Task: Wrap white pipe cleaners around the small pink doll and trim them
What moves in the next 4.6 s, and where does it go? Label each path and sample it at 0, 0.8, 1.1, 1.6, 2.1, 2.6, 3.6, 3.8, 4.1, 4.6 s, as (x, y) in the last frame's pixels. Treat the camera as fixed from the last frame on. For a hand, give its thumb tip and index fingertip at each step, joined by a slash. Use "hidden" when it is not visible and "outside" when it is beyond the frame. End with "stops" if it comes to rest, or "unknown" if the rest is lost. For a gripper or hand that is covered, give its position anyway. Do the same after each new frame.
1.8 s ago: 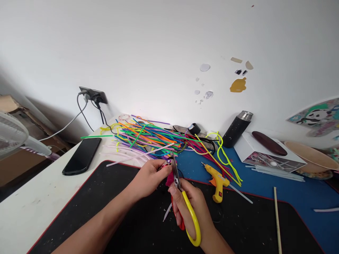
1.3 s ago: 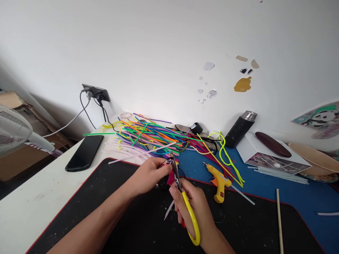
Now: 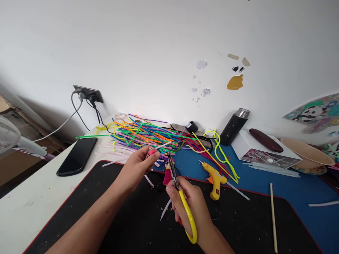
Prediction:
small pink doll: (151, 152) (149, 153) (151, 155) (153, 158) (152, 157) (153, 157) stops
left hand: (164, 152)/(153, 160) (161, 151)/(156, 158) (164, 157)/(160, 157) (168, 161)/(162, 159) (165, 158)/(160, 160) (166, 160)/(160, 162) (166, 158)/(158, 164) (166, 157)/(158, 163) (166, 159)/(158, 162) (166, 160)/(158, 164)
right hand: (166, 183)/(167, 193) (163, 187)/(167, 193) (163, 189)/(166, 193) (164, 188)/(167, 193) (163, 189)/(165, 192) (163, 190)/(165, 192) (162, 191)/(165, 192) (161, 191)/(165, 192) (160, 191)/(164, 192) (168, 181)/(166, 188)

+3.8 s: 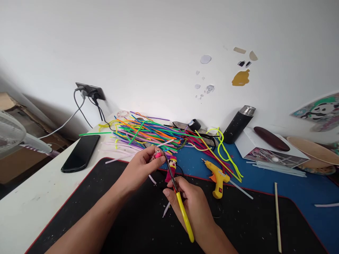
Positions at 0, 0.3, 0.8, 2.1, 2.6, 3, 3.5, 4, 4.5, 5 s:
scissors with yellow and red handles: (177, 192) (176, 192) (182, 190) (192, 184) (181, 191) (178, 192) (176, 194) stops
small pink doll: (157, 154) (157, 154) (158, 155) (171, 170) (154, 152) stops
left hand: (169, 155)/(160, 161) (169, 157)/(160, 160) (169, 158)/(160, 162) (183, 176)/(174, 177) (168, 153)/(161, 157) stops
right hand: (164, 189)/(168, 190) (163, 189)/(167, 190) (171, 180)/(169, 186) (179, 171)/(179, 178) (173, 179)/(166, 188) (169, 183)/(163, 191) (166, 186)/(161, 193) (164, 186)/(162, 195) (161, 187)/(164, 197) (161, 188)/(165, 197)

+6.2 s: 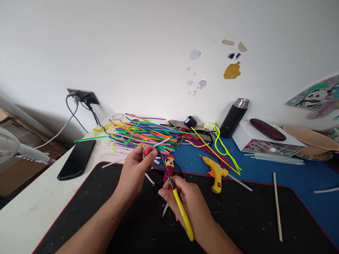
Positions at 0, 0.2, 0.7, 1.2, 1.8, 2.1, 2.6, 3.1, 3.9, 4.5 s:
scissors with yellow and red handles: (174, 191) (174, 191) (187, 185) (187, 184) (186, 185) (185, 185) (185, 186) (188, 181) stops
small pink doll: (147, 151) (147, 151) (154, 156) (161, 164) (161, 162) (163, 163) (156, 155) (163, 167) (165, 167) (168, 169)
left hand: (158, 149)/(155, 152) (159, 150)/(155, 152) (162, 158)/(160, 160) (161, 166)/(162, 164) (162, 165)/(162, 164) (163, 167)/(164, 165) (163, 157)/(161, 161) (175, 172)/(171, 175) (177, 174)/(170, 178) (178, 177)/(168, 181)
right hand: (158, 189)/(164, 193) (158, 190)/(164, 192) (173, 173)/(173, 183) (177, 170)/(176, 181) (175, 173)/(174, 182) (173, 174)/(172, 182) (171, 175)/(172, 180) (175, 169)/(176, 175) stops

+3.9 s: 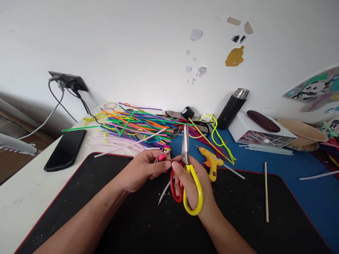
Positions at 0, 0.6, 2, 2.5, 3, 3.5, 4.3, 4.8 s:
scissors with yellow and red handles: (186, 171) (186, 172) (182, 173) (172, 181) (173, 181) (174, 182) (175, 182) (177, 180)
small pink doll: (162, 157) (164, 159) (154, 148) (142, 142) (144, 143) (148, 147) (150, 146) (156, 146)
left hand: (174, 164)/(166, 169) (175, 167)/(165, 171) (168, 150)/(160, 157) (157, 140)/(151, 148) (158, 141)/(151, 149) (162, 147)/(153, 154) (163, 146)/(155, 151) (168, 147)/(158, 156)
right hand: (171, 160)/(173, 164) (171, 161)/(172, 165) (172, 161)/(168, 166) (174, 182)/(159, 174) (167, 173)/(160, 173) (160, 173)/(161, 180) (160, 172)/(163, 181) (164, 169)/(166, 179)

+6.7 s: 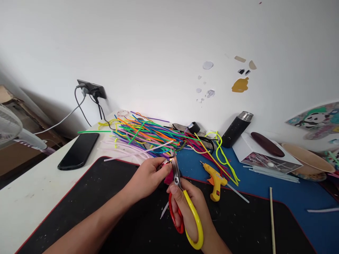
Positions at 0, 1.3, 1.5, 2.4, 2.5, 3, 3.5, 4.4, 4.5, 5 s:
scissors with yellow and red handles: (180, 195) (183, 195) (182, 195) (177, 194) (177, 194) (177, 193) (196, 178) (192, 172) (192, 172) (192, 175)
small pink doll: (165, 163) (158, 156) (160, 157) (158, 155) (157, 155) (157, 155) (156, 154) (160, 159) stops
left hand: (175, 165)/(165, 175) (171, 157)/(168, 159) (174, 160)/(170, 159) (169, 157)/(163, 162) (168, 156)/(162, 161) (167, 156)/(161, 160) (166, 155)/(160, 160) (170, 160)/(163, 166) (170, 161)/(164, 166) (172, 163)/(166, 166)
right hand: (170, 183)/(169, 195) (172, 182)/(169, 191) (170, 183)/(169, 193) (162, 187)/(163, 193) (161, 189)/(163, 193) (160, 188)/(164, 190) (183, 171)/(183, 175) (191, 175)/(193, 164) (191, 176)/(193, 165) (192, 180)/(192, 167)

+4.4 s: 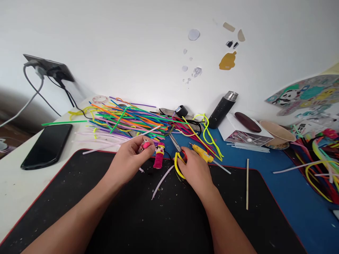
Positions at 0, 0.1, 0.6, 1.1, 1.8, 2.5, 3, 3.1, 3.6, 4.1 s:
small pink doll: (146, 145) (146, 146) (148, 147) (151, 150) (156, 155) stops
left hand: (156, 145)/(150, 152) (156, 146)/(150, 152) (159, 148)/(153, 152) (163, 153)/(156, 156) (170, 161)/(164, 162) stops
right hand: (180, 157)/(182, 147) (180, 158)/(181, 148) (181, 161)/(181, 150) (174, 157)/(170, 157) (169, 161)/(168, 167) (170, 160)/(169, 167) (168, 161)/(167, 167) stops

